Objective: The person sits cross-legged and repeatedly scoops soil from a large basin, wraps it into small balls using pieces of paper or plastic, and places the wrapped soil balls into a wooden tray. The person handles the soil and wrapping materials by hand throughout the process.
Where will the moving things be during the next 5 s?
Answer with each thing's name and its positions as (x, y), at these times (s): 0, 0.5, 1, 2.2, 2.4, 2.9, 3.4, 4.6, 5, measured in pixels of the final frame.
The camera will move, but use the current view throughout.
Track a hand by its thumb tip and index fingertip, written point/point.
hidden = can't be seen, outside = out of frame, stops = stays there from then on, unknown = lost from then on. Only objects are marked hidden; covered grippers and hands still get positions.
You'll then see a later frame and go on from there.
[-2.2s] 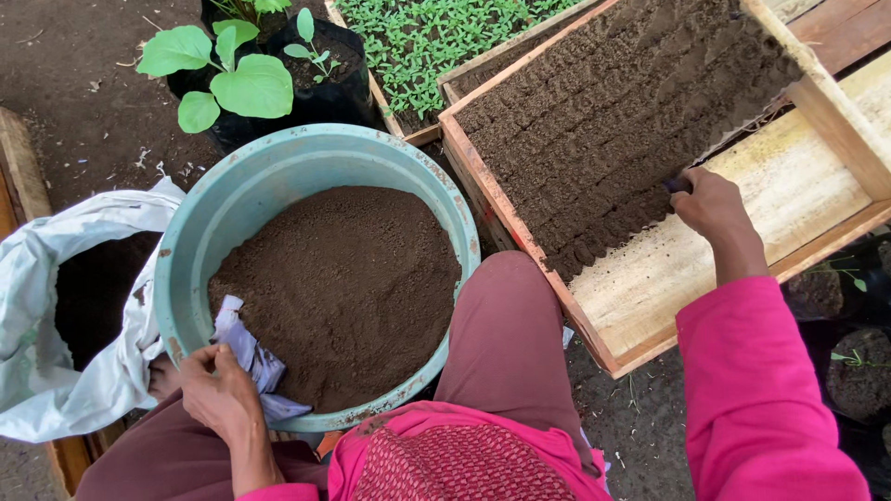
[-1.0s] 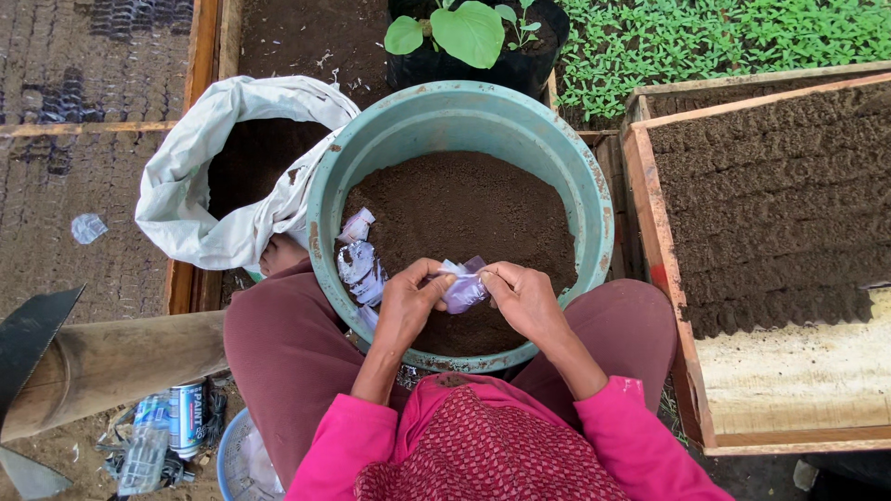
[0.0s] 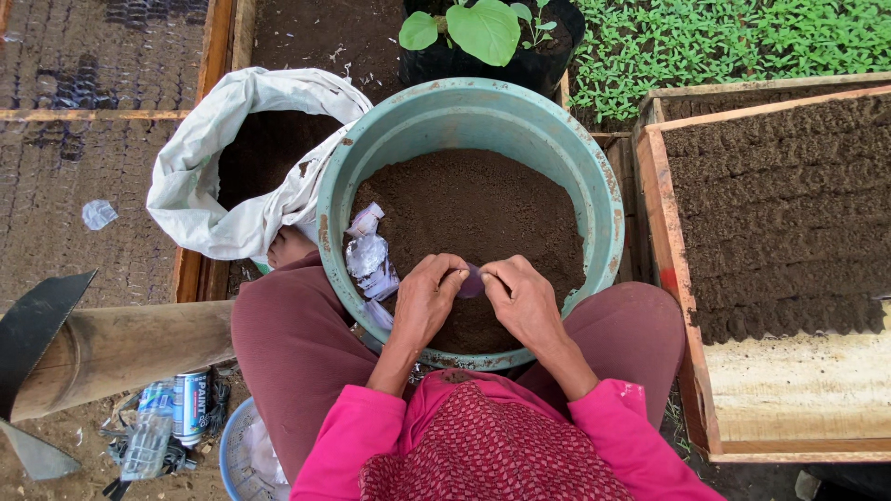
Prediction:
small plastic seedling bag: (471, 281) (470, 277) (469, 283) (463, 291) (457, 284) (458, 269) (440, 257) (546, 264) outside
left hand: (464, 270)/(465, 267) (461, 278)/(467, 283) (462, 281)/(467, 281) (453, 291)/(443, 276) (451, 290)/(450, 274) (438, 269)/(447, 258) (426, 255)/(429, 241) (382, 249)/(373, 248) (367, 255)/(367, 251)
right hand: (487, 274)/(480, 270) (470, 291)/(482, 297) (479, 252)/(491, 254) (454, 240)/(442, 244) (463, 277)/(459, 262) (474, 253)/(460, 247) (466, 269)/(464, 260) (541, 262)/(545, 244) outside

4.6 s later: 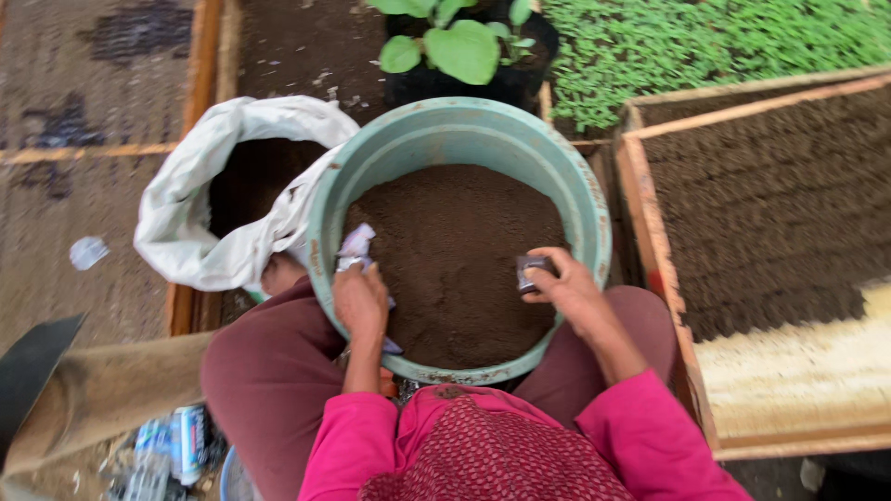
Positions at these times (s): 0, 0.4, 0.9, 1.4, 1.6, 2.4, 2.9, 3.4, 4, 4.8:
small plastic seedling bag: (533, 273) outside (866, 303) hidden hidden hidden hidden hidden hidden hidden
small plastic seedling bag: hidden hidden hidden (444, 270) (452, 275) (429, 268) (405, 264) (465, 298) (461, 299) (450, 299)
left hand: (372, 267)/(363, 267) (357, 274)/(357, 271) (341, 267)/(345, 261) (429, 275)/(428, 268) (436, 273)/(436, 270) (430, 274)/(433, 275) (394, 262)/(401, 256) (461, 289)/(466, 292) (457, 301)/(458, 299) (445, 310)/(439, 293)
right hand: (528, 271)/(531, 253) outside (883, 307)/(869, 310) (833, 260)/(843, 281) (577, 250)/(561, 240) (427, 288)/(438, 293) (428, 264)/(428, 260) (493, 260)/(510, 265) (473, 231)/(469, 230) (453, 284)/(446, 276)

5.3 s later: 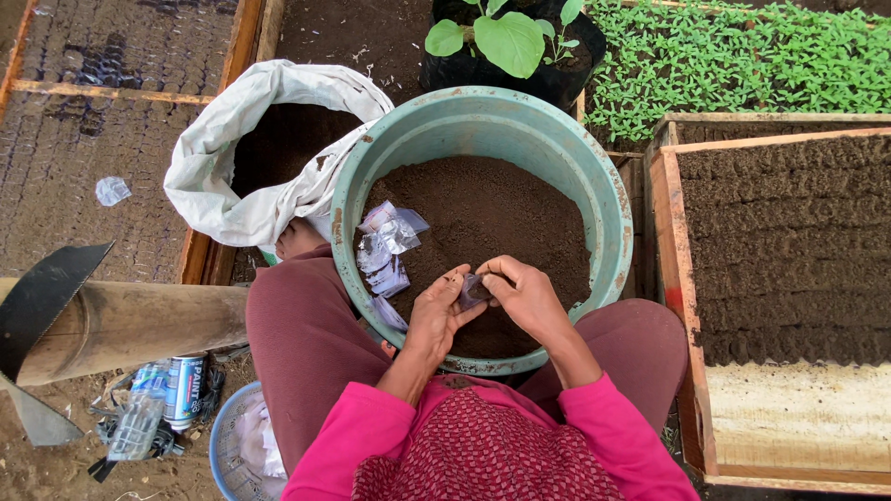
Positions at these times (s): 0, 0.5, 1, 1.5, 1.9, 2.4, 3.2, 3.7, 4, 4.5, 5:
small plastic seedling bag: (472, 289) (462, 274) (470, 279) (491, 280) (648, 298) outside hidden hidden hidden hidden hidden
small plastic seedling bag: hidden hidden hidden hidden hidden hidden (504, 260) (518, 265) (502, 267) (471, 281) (467, 282)
left hand: (458, 278)/(466, 270) (449, 269)/(450, 249) (462, 274)/(468, 261) (423, 253)/(428, 234) (385, 248)/(373, 232) (359, 247)/(352, 238) (501, 272)/(502, 263) (482, 269)/(475, 253) (496, 277)/(494, 276) (463, 274)/(468, 272) (459, 276)/(461, 269)
right hand: (488, 276)/(480, 273) (494, 288)/(490, 279) (481, 270)/(473, 262) (483, 277)/(485, 262) (647, 304)/(648, 280) outside (663, 272)/(656, 252) (529, 273)/(530, 283) (500, 282)/(516, 296) (504, 251)/(514, 260) (505, 223)/(499, 235)

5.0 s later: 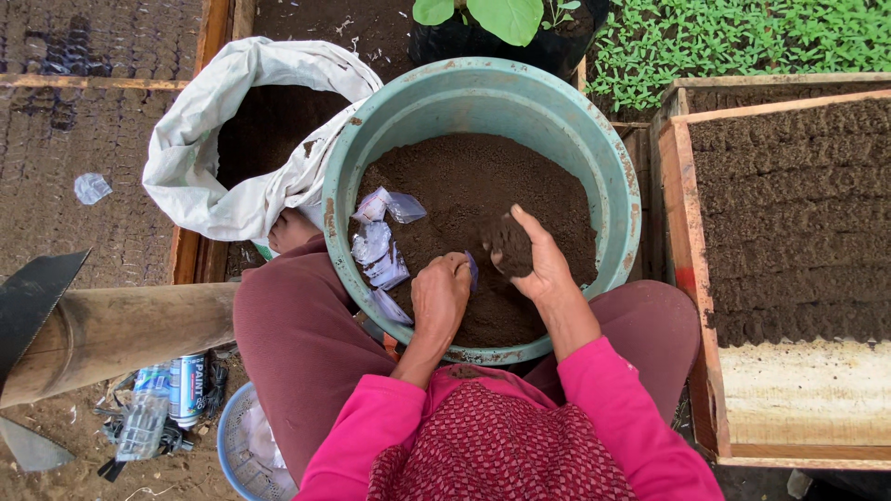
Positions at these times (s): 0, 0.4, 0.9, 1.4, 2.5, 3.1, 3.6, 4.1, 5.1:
small plastic seedling bag: (469, 270) (469, 279) (470, 280) (472, 281) (465, 257) (510, 266) outside hidden hidden
spare translucent plastic bags: (405, 207) (405, 207) (405, 207) (405, 207) (405, 207) (405, 207) (405, 207) (405, 207) (424, 250)
left hand: (461, 264)/(462, 257) (457, 272)/(459, 286) (459, 279)/(454, 278) (454, 266)/(444, 248) (458, 255)/(461, 237) (498, 284)/(495, 265) (483, 272)/(480, 252) (427, 251)/(430, 240) (416, 227)/(426, 240)
right hand: (508, 207)/(501, 220) (488, 179)/(471, 184) (464, 223)/(454, 231) (479, 269)/(480, 264) (482, 247)/(471, 240) (505, 258)/(509, 243) outside outside (433, 241)/(428, 241)

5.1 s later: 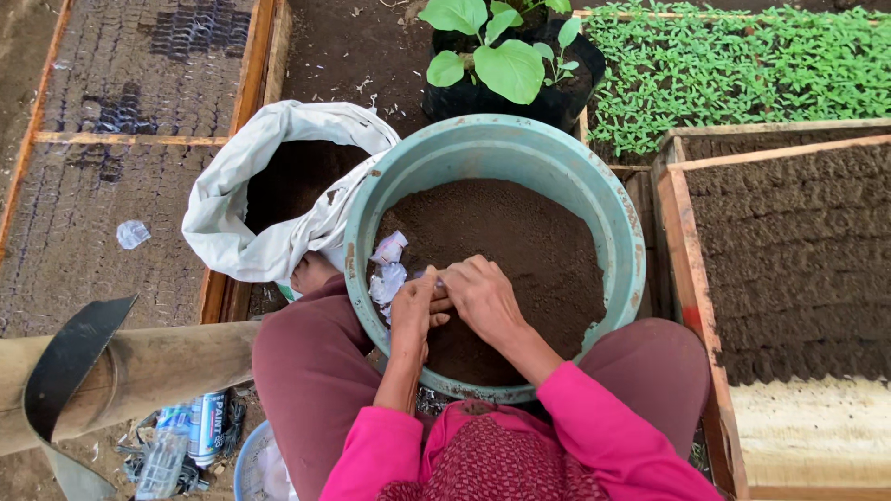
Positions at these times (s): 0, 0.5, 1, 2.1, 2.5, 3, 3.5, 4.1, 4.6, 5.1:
small plastic seedling bag: (439, 283) (463, 301) (470, 310) (494, 314) (482, 301) (481, 318) (472, 312) (474, 300) (469, 292) (477, 301)
spare translucent plastic bags: (440, 290) (448, 310) (408, 307) stops
left hand: (432, 269)/(441, 281) (447, 298)/(446, 300) (426, 312)/(408, 301) (486, 304)/(491, 309) (475, 301)/(474, 297) (464, 310)/(463, 307) (465, 319)/(463, 295) (456, 295)/(459, 278) (454, 291)/(459, 273) (470, 297)/(475, 281)
right hand: (448, 283)/(443, 283) (497, 291)/(487, 284) (484, 313)/(485, 321) (504, 270)/(518, 269) (524, 246)/(512, 258) (489, 233)/(479, 239) (479, 309)/(475, 292) (506, 292)/(491, 274) (496, 297)/(491, 285) (489, 291)/(482, 285)

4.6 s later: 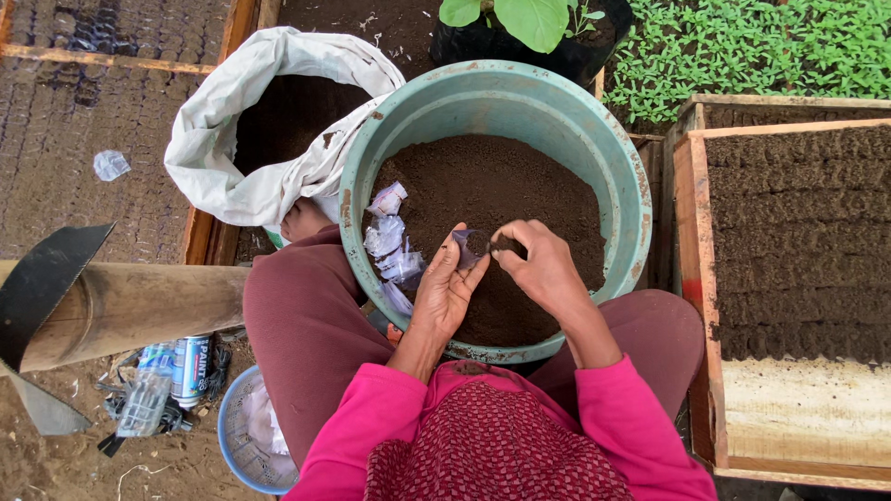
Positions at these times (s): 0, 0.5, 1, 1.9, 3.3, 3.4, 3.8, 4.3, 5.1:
small plastic seedling bag: (469, 248) (478, 257) (505, 261) outside hidden hidden hidden hidden hidden
small plastic seedling bag: hidden hidden hidden hidden (498, 249) (491, 255) (488, 259) (496, 267) (505, 275)
left hand: (455, 245)/(460, 228) (470, 252)/(475, 237) (490, 271)/(495, 254) (405, 264)/(400, 251) (487, 259)/(490, 256) (482, 256)/(489, 254) (477, 254)/(480, 252) (498, 259)/(501, 260) (508, 268)/(507, 266)
right hand: (500, 252)/(495, 239) (493, 245)/(485, 239) (497, 257)/(502, 243) outside (492, 271)/(501, 277) (479, 277)/(488, 277) (509, 252)/(523, 264) (509, 232)/(506, 262) (521, 239)/(513, 265)

